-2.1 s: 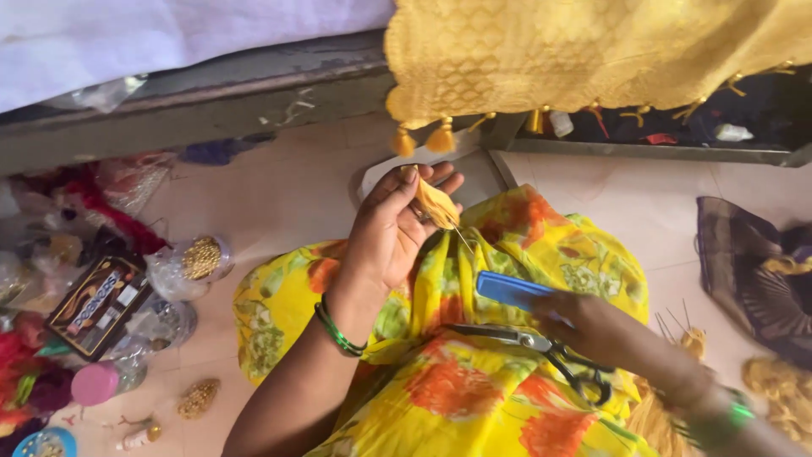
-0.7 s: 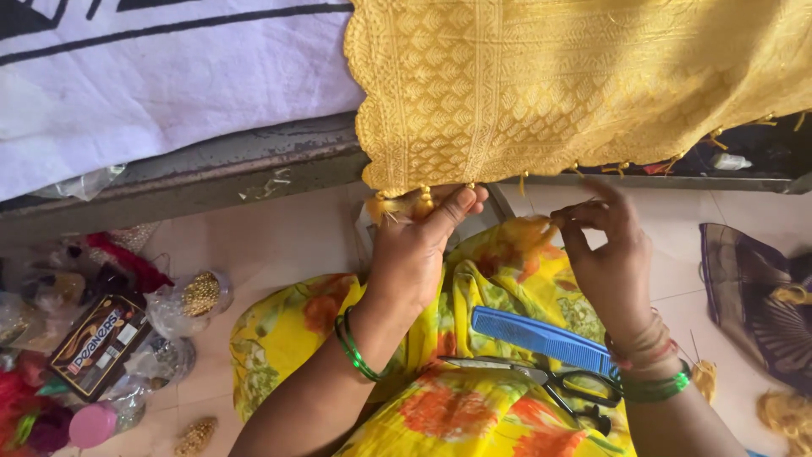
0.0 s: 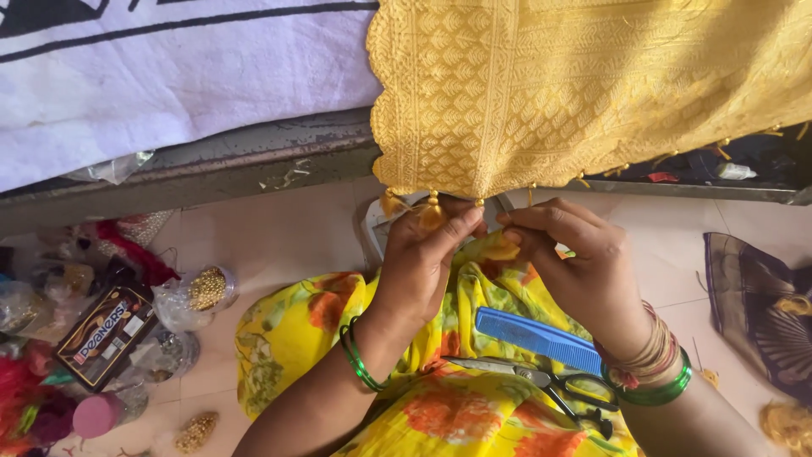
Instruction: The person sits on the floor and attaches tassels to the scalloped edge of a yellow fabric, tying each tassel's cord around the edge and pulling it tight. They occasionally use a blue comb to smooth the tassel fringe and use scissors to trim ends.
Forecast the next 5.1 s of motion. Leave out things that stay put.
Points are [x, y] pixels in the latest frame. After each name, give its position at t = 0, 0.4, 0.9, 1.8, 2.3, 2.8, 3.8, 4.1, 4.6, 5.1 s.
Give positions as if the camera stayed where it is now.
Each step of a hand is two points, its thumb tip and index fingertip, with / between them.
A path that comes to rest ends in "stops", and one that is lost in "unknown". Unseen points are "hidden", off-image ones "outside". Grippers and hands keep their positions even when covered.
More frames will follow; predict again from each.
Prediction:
yellow thread tassel: [502, 250] [505, 244] [509, 237] hidden hidden hidden [501, 246] [495, 233] [487, 256] [508, 252]
yellow scalloped fabric: [552, 89] [555, 96] [551, 101] [545, 102] [546, 103] [546, 104] [547, 101] [553, 92] [553, 92] [560, 92]
left hand: [468, 218]/[474, 212] [480, 219]/[483, 214] [483, 235]/[483, 236] [480, 243]/[481, 245] [481, 243]/[482, 245] [480, 245]/[481, 247] [488, 234]/[485, 235] [521, 355]/[517, 355] [497, 206]/[530, 219] [519, 215]/[527, 235]
right hand: [523, 233]/[511, 217] [527, 231]/[508, 209] [529, 222]/[510, 209] [522, 224]/[508, 212] [525, 221]/[509, 210] [521, 223]/[507, 211] [539, 220]/[527, 216] [543, 204]/[548, 193] [535, 223]/[532, 215] [561, 193]/[577, 194]

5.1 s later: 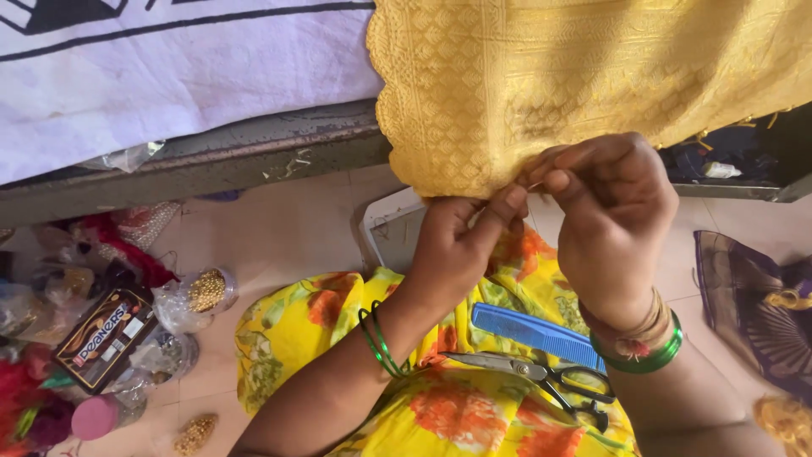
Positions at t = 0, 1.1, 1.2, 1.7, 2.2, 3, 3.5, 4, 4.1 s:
yellow thread tassel: [505, 234] [497, 227] [506, 234] [551, 163] [529, 192] [472, 238] [463, 224] [484, 223] [481, 225]
yellow scalloped fabric: [552, 76] [540, 102] [543, 103] [543, 103] [539, 98] [538, 105] [536, 95] stops
thin metal needle: [534, 187] [525, 179] [524, 178] [617, 120] [606, 162] hidden hidden hidden hidden
left hand: [515, 198]/[524, 218] [496, 159]/[516, 194] [498, 155]/[518, 181] [515, 186]/[522, 221] [480, 225]/[496, 220] [467, 230]/[488, 233] [460, 224]/[472, 239] [479, 209]/[491, 211] [478, 209]/[492, 212]
right hand: [555, 173]/[571, 173] [550, 166]/[570, 161] [547, 172]/[564, 183] [633, 95]/[648, 115] [631, 146]/[635, 157] [528, 296]/[505, 284] [490, 197]/[468, 212] [487, 226]/[467, 227] [492, 232]/[472, 234]

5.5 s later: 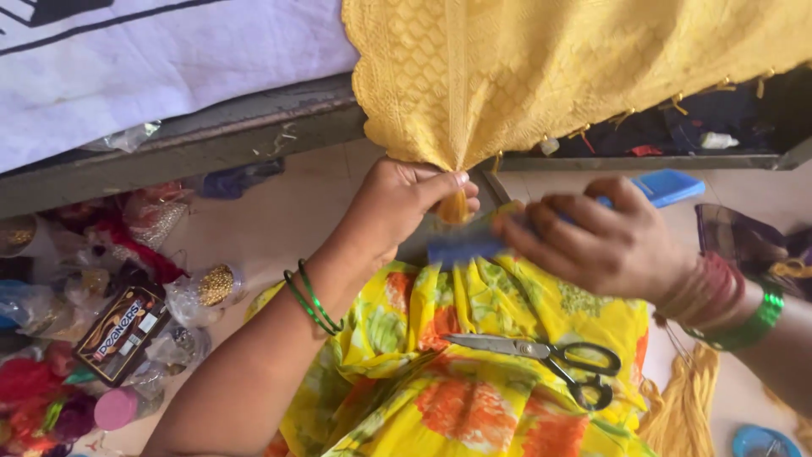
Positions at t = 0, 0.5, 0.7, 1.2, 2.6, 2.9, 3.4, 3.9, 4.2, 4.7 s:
blue plastic comb: [565, 218] [560, 229] [571, 185] [561, 189] [551, 292] [529, 302] stops
yellow scalloped fabric: [523, 63] [509, 78] [510, 74] [507, 73] [509, 72] [510, 63] [521, 60] [544, 27] outside outside
left hand: [459, 178]/[468, 185] [458, 174]/[466, 189] [462, 173]/[467, 188] [457, 181]/[461, 195] [461, 185]/[470, 191] [459, 207]/[456, 206] [469, 181]/[486, 184] [461, 210]/[450, 202] [470, 185]/[475, 181] [461, 191]/[469, 184]
right hand: [524, 240]/[495, 222] [530, 237]/[492, 225] [523, 215]/[501, 185] [525, 213]/[505, 189] [544, 295]/[533, 267] [492, 199]/[479, 187] [473, 207]/[457, 222] [468, 164]/[454, 182] [472, 193]/[446, 186] [655, 93]/[638, 90]

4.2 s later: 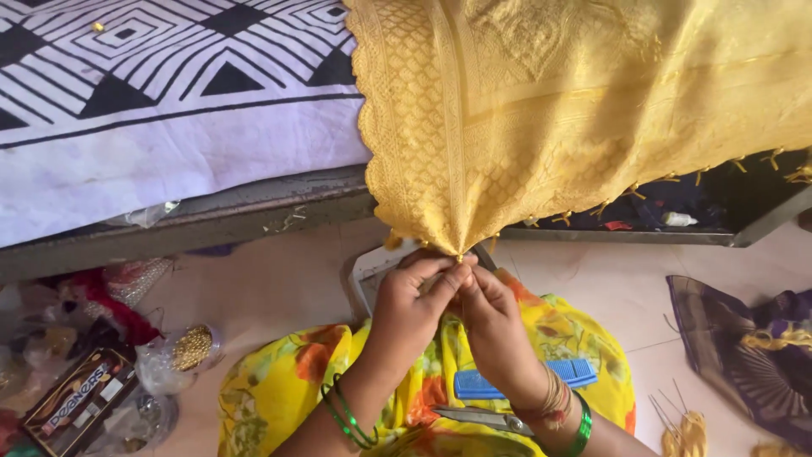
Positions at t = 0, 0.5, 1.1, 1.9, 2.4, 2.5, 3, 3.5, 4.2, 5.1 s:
yellow thread tassel: [457, 278] [459, 280] [471, 284] [459, 280] [459, 280] [455, 284] [431, 274] [396, 250] [395, 267] [423, 269]
yellow scalloped fabric: [546, 108] [567, 121] [567, 129] [509, 162] [510, 170] [510, 170] [509, 152] [496, 152] [498, 157] [507, 161]
thin gold tying thread: hidden hidden hidden [449, 311] [452, 310] [451, 307] [427, 262] [425, 263] [423, 264] [441, 265]
left hand: [464, 270]/[469, 265] [455, 272]/[462, 264] [467, 272]/[475, 274] [449, 262]/[462, 264] [450, 266]/[463, 262] [448, 267]/[460, 265] [430, 271]/[438, 275] [402, 269]/[401, 254] [406, 268]/[403, 260] [419, 279]/[424, 267]
right hand: [465, 274]/[441, 265] [627, 206]/[612, 200] [500, 312]/[488, 305] [482, 327]/[473, 304] [453, 330]/[457, 302] [465, 322]/[459, 307] [427, 257]/[413, 248] [404, 236]/[392, 231] [452, 293]/[435, 288] [467, 293]/[452, 283]

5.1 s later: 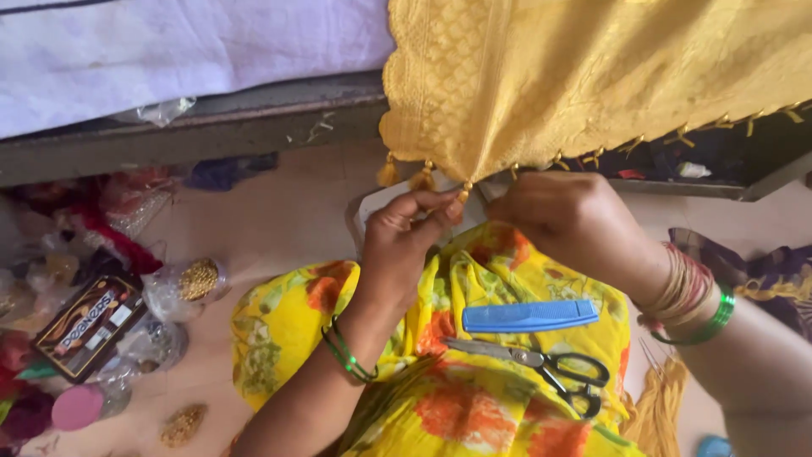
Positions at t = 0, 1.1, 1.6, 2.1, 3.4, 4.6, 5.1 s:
yellow thread tassel: [457, 201] [468, 208] [479, 205] hidden [488, 201] [481, 205] [480, 209]
yellow scalloped fabric: [565, 76] [560, 83] [558, 84] [552, 84] [551, 86] [554, 78] [541, 85]
left hand: [453, 210]/[458, 198] [467, 217]/[458, 204] [464, 205]/[458, 202] [490, 214]/[484, 210] [486, 215]/[477, 210] [459, 177]/[451, 180] [491, 212]/[490, 200]
right hand: [509, 224]/[496, 212] [493, 200]/[485, 199] [489, 199]/[486, 204] [493, 196]/[498, 195] [510, 196]/[508, 184] [524, 206]/[497, 195] [516, 203]/[510, 191]

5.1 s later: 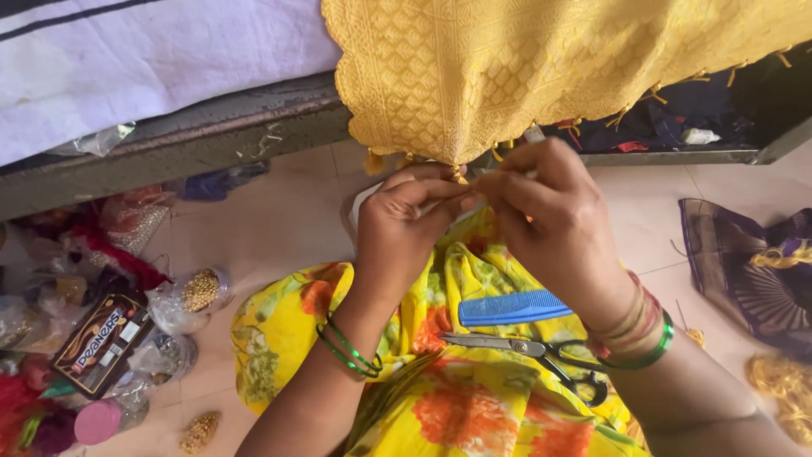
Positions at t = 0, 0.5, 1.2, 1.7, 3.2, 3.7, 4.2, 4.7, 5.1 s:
black-handled scissors: [530, 348] [530, 348] [530, 348] [530, 348] [535, 254] [592, 234] [536, 192] [503, 184] [512, 192]
yellow thread tassel: [453, 200] [450, 205] [478, 196] [469, 189] [434, 181] [444, 159] [440, 162] stops
yellow scalloped fabric: [510, 63] [522, 60] [525, 58] [531, 68] [527, 64] [522, 58] [534, 53] [532, 54] [526, 50]
thin gold tying thread: hidden hidden [481, 181] [471, 214] [427, 190] hidden hidden hidden hidden
left hand: [469, 202]/[467, 189] [440, 195]/[428, 190] [447, 178]/[436, 183] [466, 222]/[462, 218] [420, 198]/[417, 196] [443, 156]/[450, 149] [438, 186]/[445, 177] [437, 184]/[447, 180] [433, 189]/[441, 186]
right hand: [488, 191]/[479, 180] [460, 203]/[446, 180] [507, 181]/[510, 179] [487, 236]/[483, 229] [579, 318]/[575, 293] [618, 310]/[632, 267] [565, 261]/[585, 200] [535, 260]/[556, 189] [553, 255]/[566, 209]

